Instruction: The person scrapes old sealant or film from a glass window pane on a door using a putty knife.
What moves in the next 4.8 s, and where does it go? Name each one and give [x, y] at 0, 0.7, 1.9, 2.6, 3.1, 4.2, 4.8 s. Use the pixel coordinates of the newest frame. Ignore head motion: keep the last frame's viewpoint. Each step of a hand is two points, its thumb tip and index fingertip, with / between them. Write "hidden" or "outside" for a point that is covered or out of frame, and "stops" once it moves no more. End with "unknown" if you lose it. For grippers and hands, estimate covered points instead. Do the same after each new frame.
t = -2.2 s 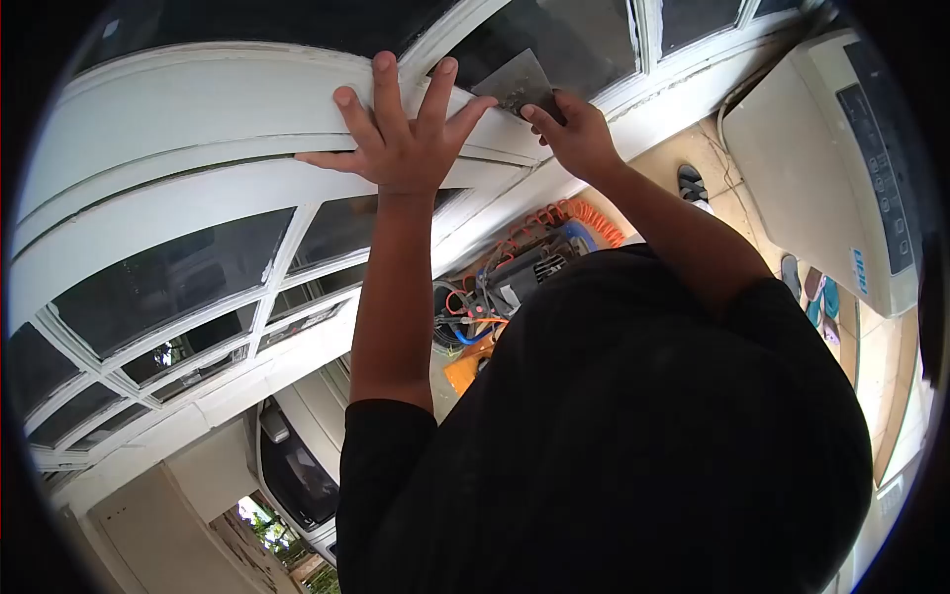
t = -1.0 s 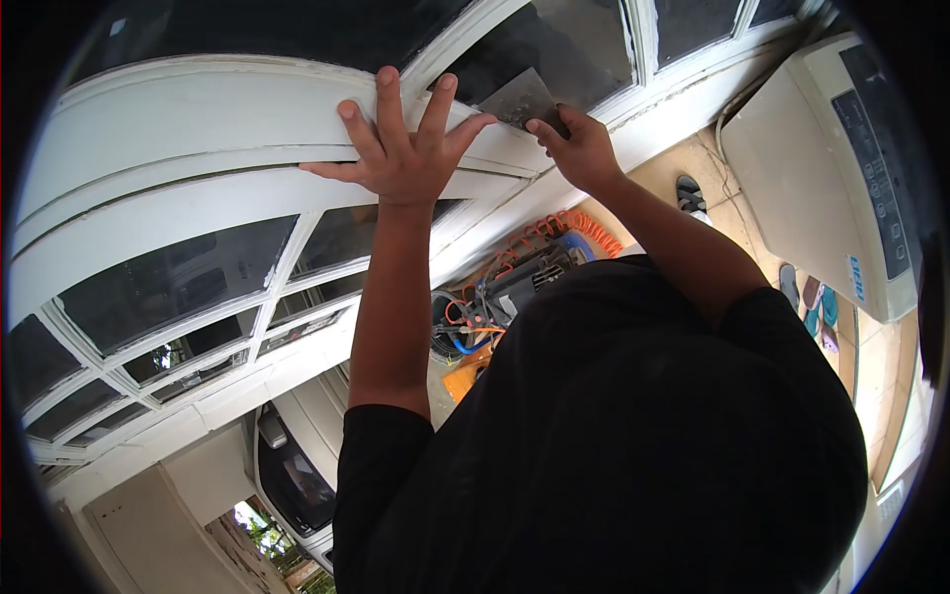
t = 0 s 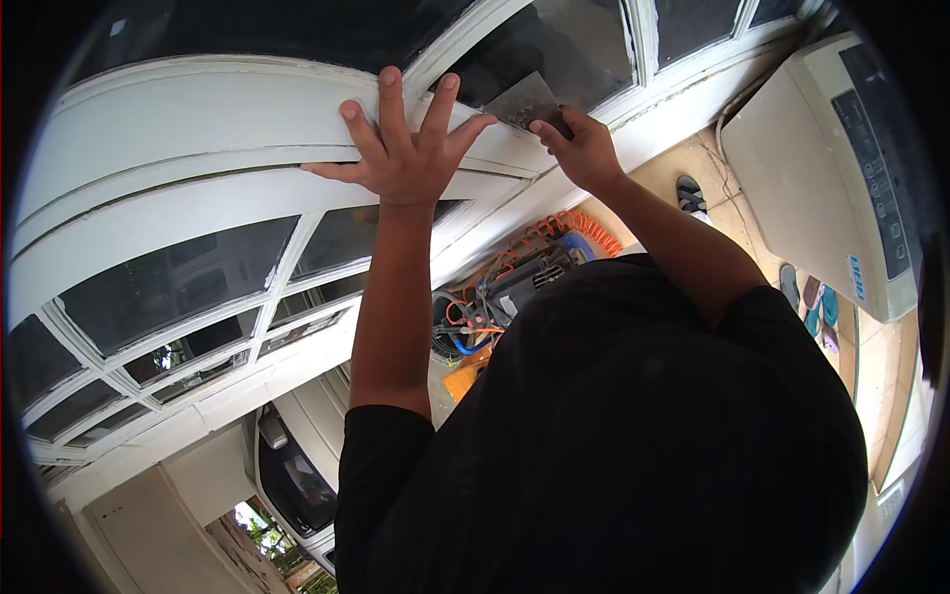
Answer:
metal putty knife: [537, 110] [530, 104] [537, 110] [539, 111] [528, 106] [731, 201] [744, 203]
left hand: [494, 119]/[444, 74] [495, 119]/[452, 75] [494, 119]/[445, 77] [494, 118]/[446, 78] [495, 120]/[446, 77] [542, 272]/[540, 267] [561, 255]/[558, 253]
right hand: [531, 123]/[539, 125] [527, 121]/[537, 131] [534, 126]/[544, 130] [534, 123]/[542, 128] [524, 122]/[537, 126] [728, 208]/[739, 203] [743, 212]/[752, 189]

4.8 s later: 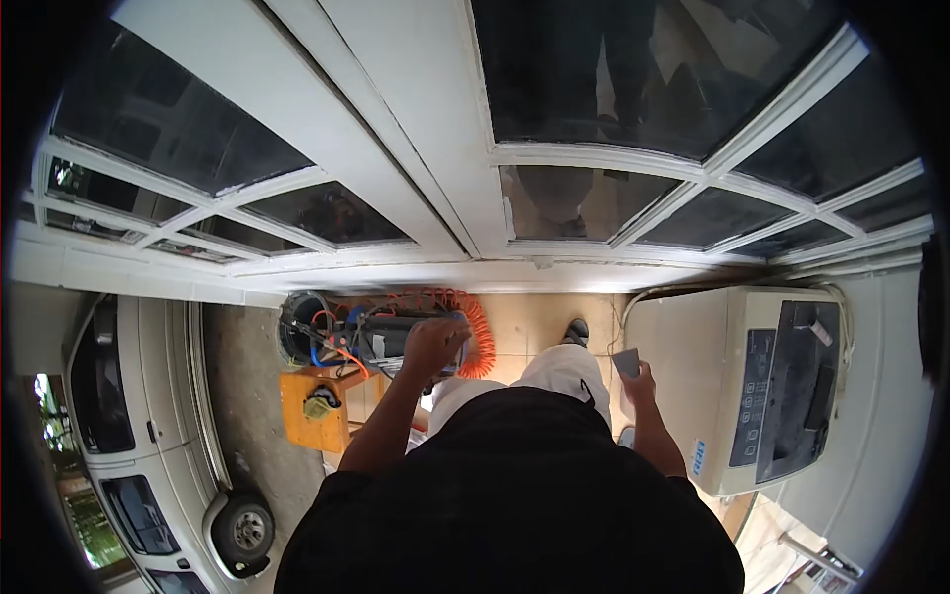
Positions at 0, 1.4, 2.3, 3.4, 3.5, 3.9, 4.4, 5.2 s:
metal putty knife: [628, 367] [463, 453] [638, 432] [655, 223] [655, 223] [645, 247] [630, 266] [624, 279]
left hand: [469, 334]/[466, 331] [400, 444]/[414, 448] [620, 438]/[606, 436] [540, 208]/[479, 127] [543, 205]/[490, 128] [538, 208]/[493, 133] [528, 217]/[500, 151] [500, 144]/[435, 91]
right hand: [623, 373]/[640, 360] [476, 476]/[465, 426] [652, 450]/[650, 437] [671, 251]/[672, 239] [677, 254]/[677, 243] [647, 277]/[641, 272] [631, 282]/[623, 293] [603, 306]/[611, 305]

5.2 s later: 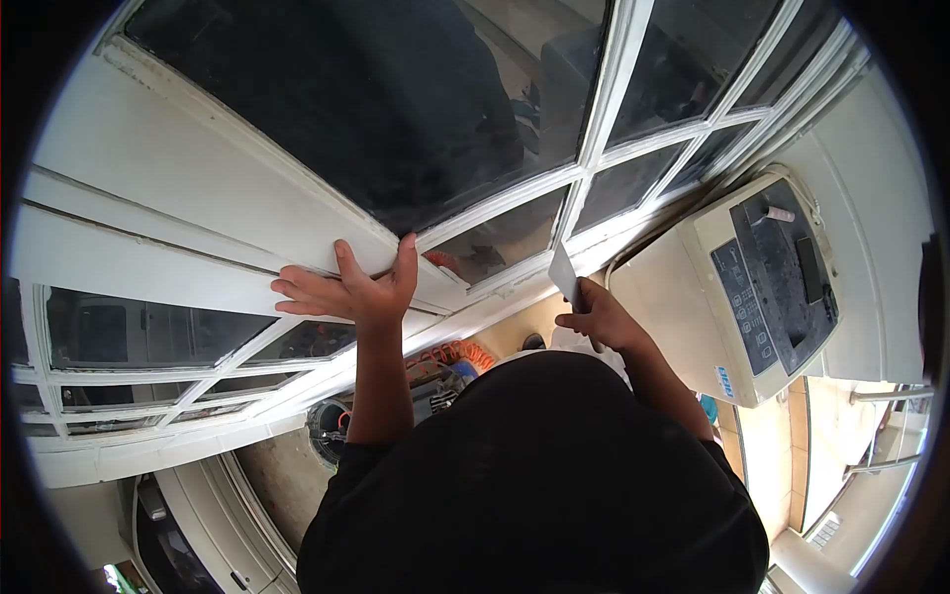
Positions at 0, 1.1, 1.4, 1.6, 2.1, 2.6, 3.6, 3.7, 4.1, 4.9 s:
metal putty knife: [567, 281] [597, 299] [535, 282] [498, 279] [472, 274] [475, 272] [471, 275] [471, 274] stops
left hand: [409, 238]/[338, 233] [411, 242]/[353, 230] [410, 240]/[353, 229] [429, 253]/[376, 229] [445, 288]/[410, 245] [452, 285]/[409, 246] stops
right hand: [560, 312]/[568, 307] [568, 302]/[559, 321] [535, 305]/[541, 290] [509, 300]/[514, 301] [470, 292]/[472, 282] [466, 284]/[470, 290] [461, 277]/[463, 283] [463, 278]/[463, 283] [461, 277]/[461, 280] [465, 276]/[467, 275]

